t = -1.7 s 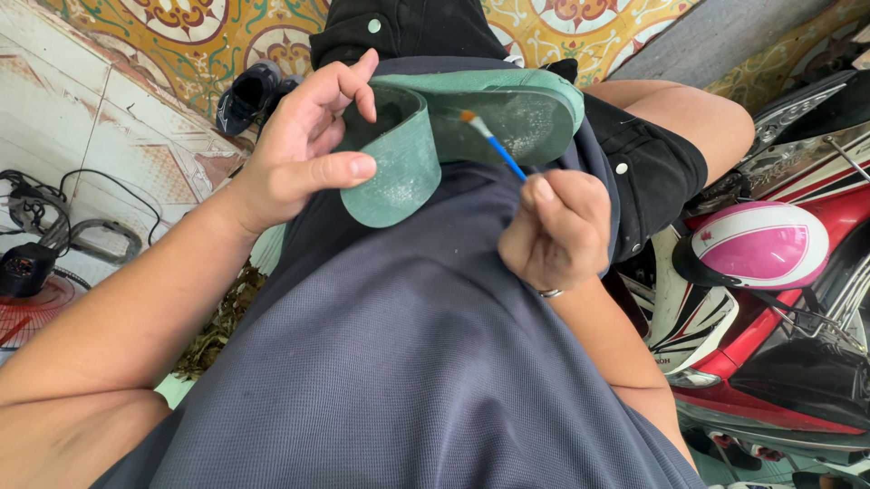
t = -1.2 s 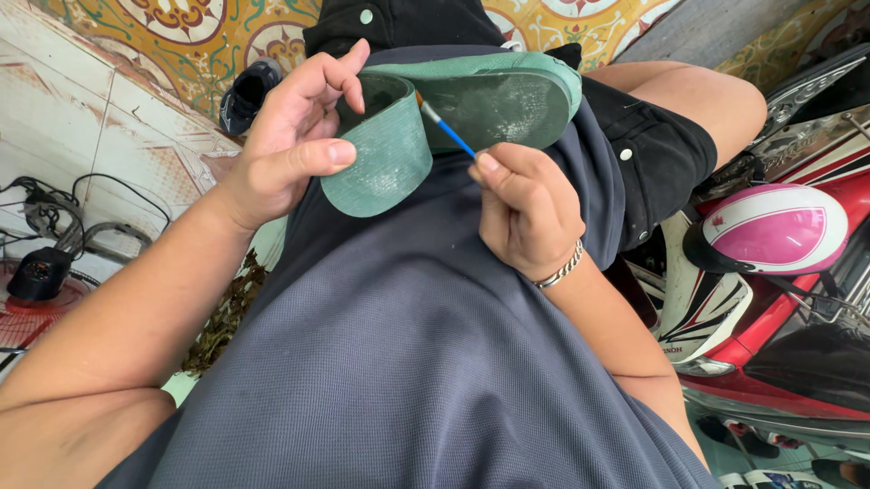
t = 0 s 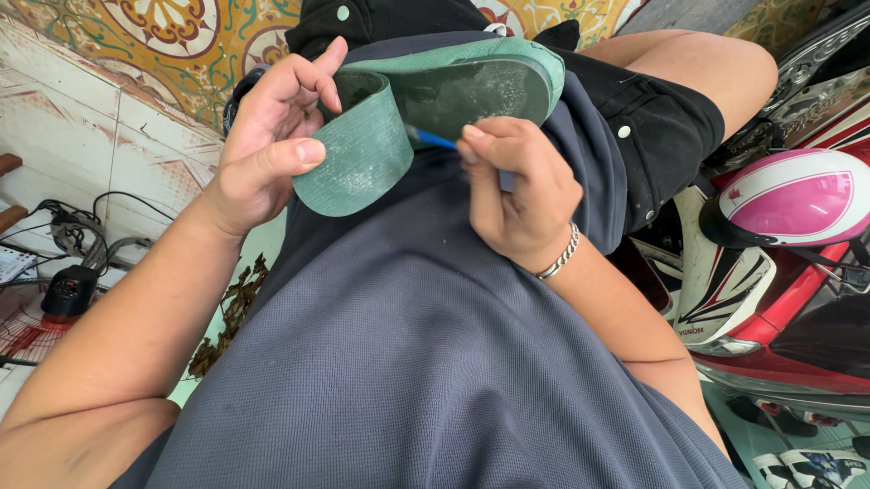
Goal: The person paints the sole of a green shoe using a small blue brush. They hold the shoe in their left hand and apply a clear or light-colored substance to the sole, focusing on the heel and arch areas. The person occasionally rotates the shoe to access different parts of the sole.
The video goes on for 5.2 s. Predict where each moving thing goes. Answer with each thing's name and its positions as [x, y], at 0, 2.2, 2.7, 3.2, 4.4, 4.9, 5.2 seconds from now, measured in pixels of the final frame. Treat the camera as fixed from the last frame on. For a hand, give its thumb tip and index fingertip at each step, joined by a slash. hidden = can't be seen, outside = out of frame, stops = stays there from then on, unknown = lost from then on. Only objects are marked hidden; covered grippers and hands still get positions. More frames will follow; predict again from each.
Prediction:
green shoe: [421, 109] [430, 115] [429, 110] [416, 101] [400, 98] [414, 90] [411, 88]
small blue brush: [435, 140] hidden hidden [869, 27] [457, 128] [430, 130] [431, 132]
left hand: [307, 149]/[323, 112] [299, 134]/[333, 104] [298, 126]/[332, 93] [294, 128]/[320, 100] [282, 117]/[308, 95] [287, 109]/[312, 90] [283, 103]/[311, 84]

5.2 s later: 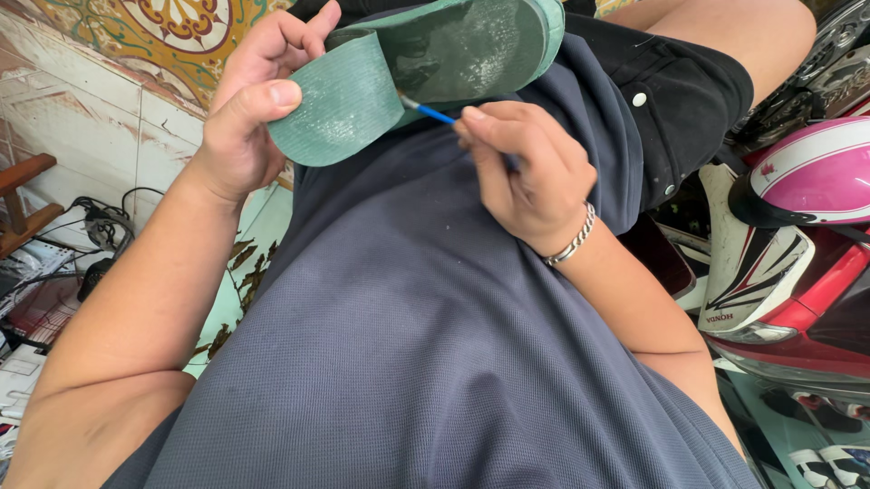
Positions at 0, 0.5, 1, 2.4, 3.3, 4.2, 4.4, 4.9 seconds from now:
green shoe: [415, 71] [398, 76] stops
small blue brush: [436, 115] [447, 114] [434, 123] [437, 113] [449, 118] [420, 105] [451, 92] [420, 84]
left hand: [282, 93]/[312, 72] [277, 85]/[306, 63] [276, 86]/[314, 68] [270, 76]/[309, 58] [285, 86]/[303, 80] [287, 99]/[308, 80] stops
right hand: [470, 120]/[478, 117] [488, 107]/[496, 110] [473, 127]/[469, 128] [490, 107]/[480, 107] [496, 131]/[488, 142] [471, 135]/[449, 144] [498, 108]/[482, 108] [478, 112]/[455, 111]

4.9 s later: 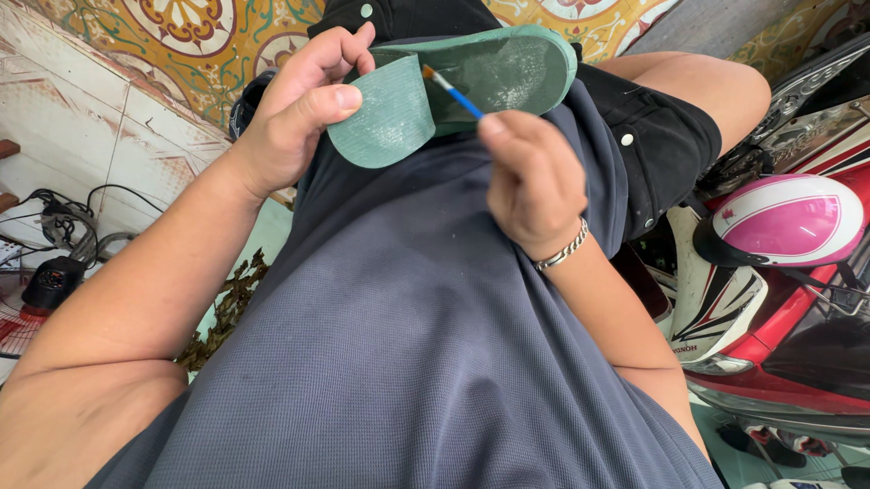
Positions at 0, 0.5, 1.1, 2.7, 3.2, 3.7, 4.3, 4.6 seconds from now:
green shoe: [443, 88] [440, 90] [442, 94] [453, 89] [446, 73] [453, 72] [442, 69] [439, 65]
small blue brush: [462, 101] [473, 113] [466, 100] outside hidden hidden [816, 22] outside
left hand: [346, 98]/[363, 83] [346, 103]/[358, 89] [350, 100]/[361, 86] [347, 104]/[393, 61] [340, 83]/[389, 48] [348, 88]/[391, 44] [348, 84]/[387, 40] [343, 80]/[382, 35]
right hand: [507, 131]/[495, 126] [504, 163]/[490, 154] [497, 135]/[498, 139] outside outside outside outside outside

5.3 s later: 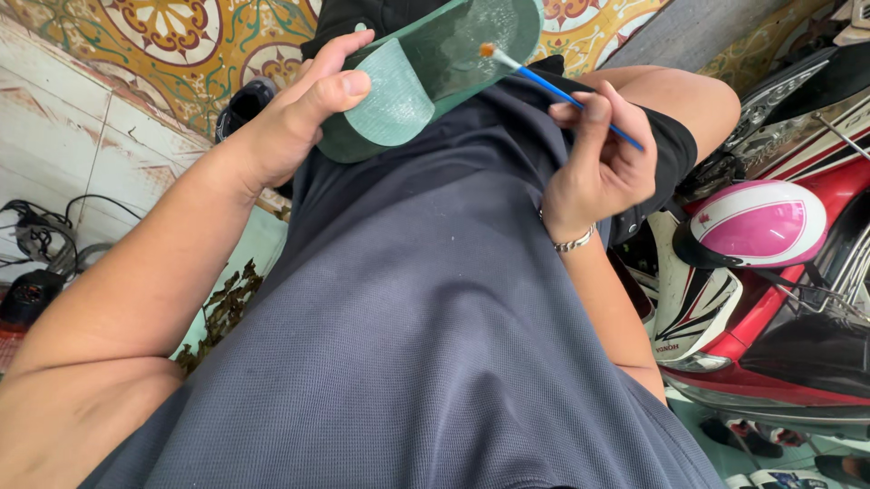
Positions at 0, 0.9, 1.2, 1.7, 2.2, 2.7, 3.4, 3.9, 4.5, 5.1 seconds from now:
small blue brush: [557, 92] [502, 97] [500, 103] [511, 106] [542, 98] [546, 104] [545, 117] [481, 121] [547, 107] [536, 107]
left hand: [356, 80]/[373, 35] [361, 78]/[373, 29] [359, 78]/[373, 31] [362, 80]/[374, 30] [365, 79]/[376, 30] [366, 85]/[373, 28] [372, 89]/[375, 29] [383, 98]/[376, 30] stops
right hand: [600, 106]/[608, 89] [536, 129]/[534, 126] [544, 130]/[537, 129] [558, 134]/[549, 126] [581, 124]/[591, 115] [589, 132]/[602, 128] [578, 127]/[590, 121] [516, 150]/[515, 144] [579, 131]/[586, 130] [572, 120]/[580, 117]

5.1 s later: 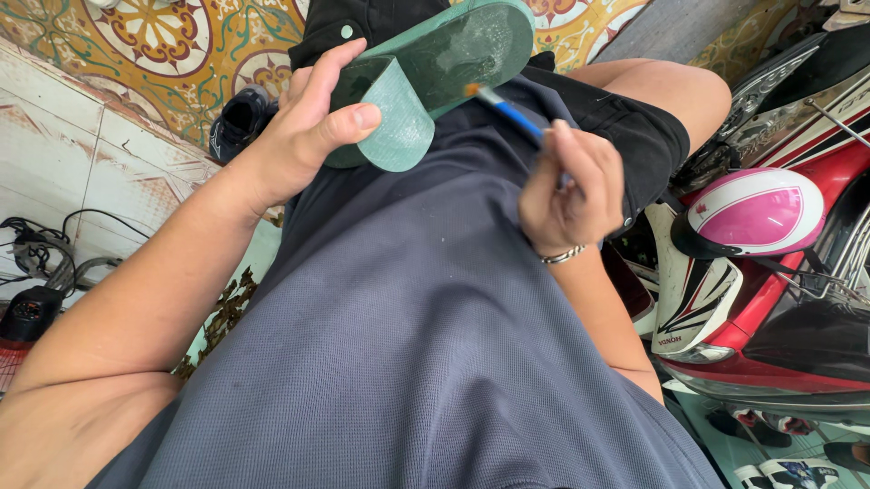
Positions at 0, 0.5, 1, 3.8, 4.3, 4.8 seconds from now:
green shoe: [421, 79] [424, 77] [426, 79] [455, 83] [447, 83] [437, 77]
small blue brush: [519, 121] [513, 117] [498, 109] hidden hidden [540, 110]
left hand: [365, 116]/[358, 44] [365, 116]/[359, 42] [369, 119]/[362, 44] [377, 100]/[395, 50] [371, 109]/[388, 48] [381, 122]/[371, 44]
right hand: [556, 132]/[563, 131] [546, 142]/[552, 147] [538, 134]/[532, 129] unknown

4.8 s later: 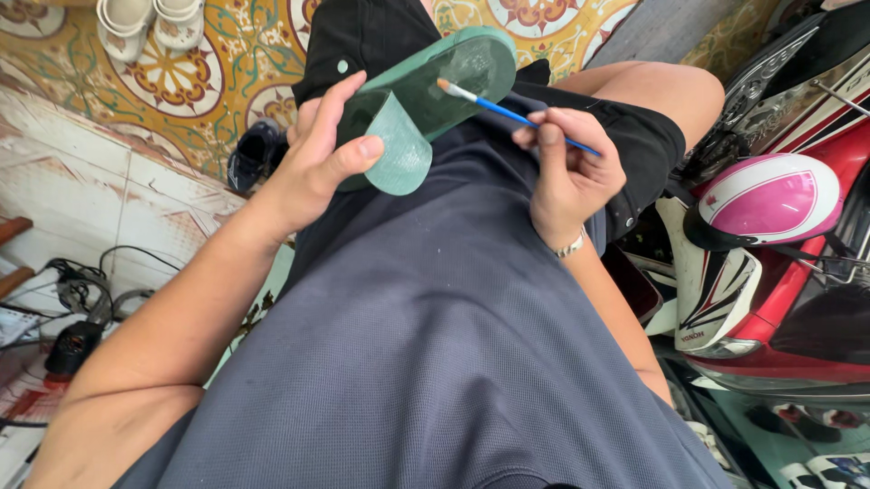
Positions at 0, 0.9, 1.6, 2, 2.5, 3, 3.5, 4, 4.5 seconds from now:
small blue brush: [519, 118] [518, 94] [519, 104] [520, 92] [471, 104] [461, 108] [443, 117] [442, 122] [478, 101]
right hand: [554, 124]/[559, 111] [548, 104]/[557, 93] [548, 116]/[554, 109] [545, 116]/[551, 109] [498, 143]/[490, 138] [487, 151]/[477, 139] [479, 148]/[469, 142] [487, 152]/[473, 141] [513, 129]/[505, 122]

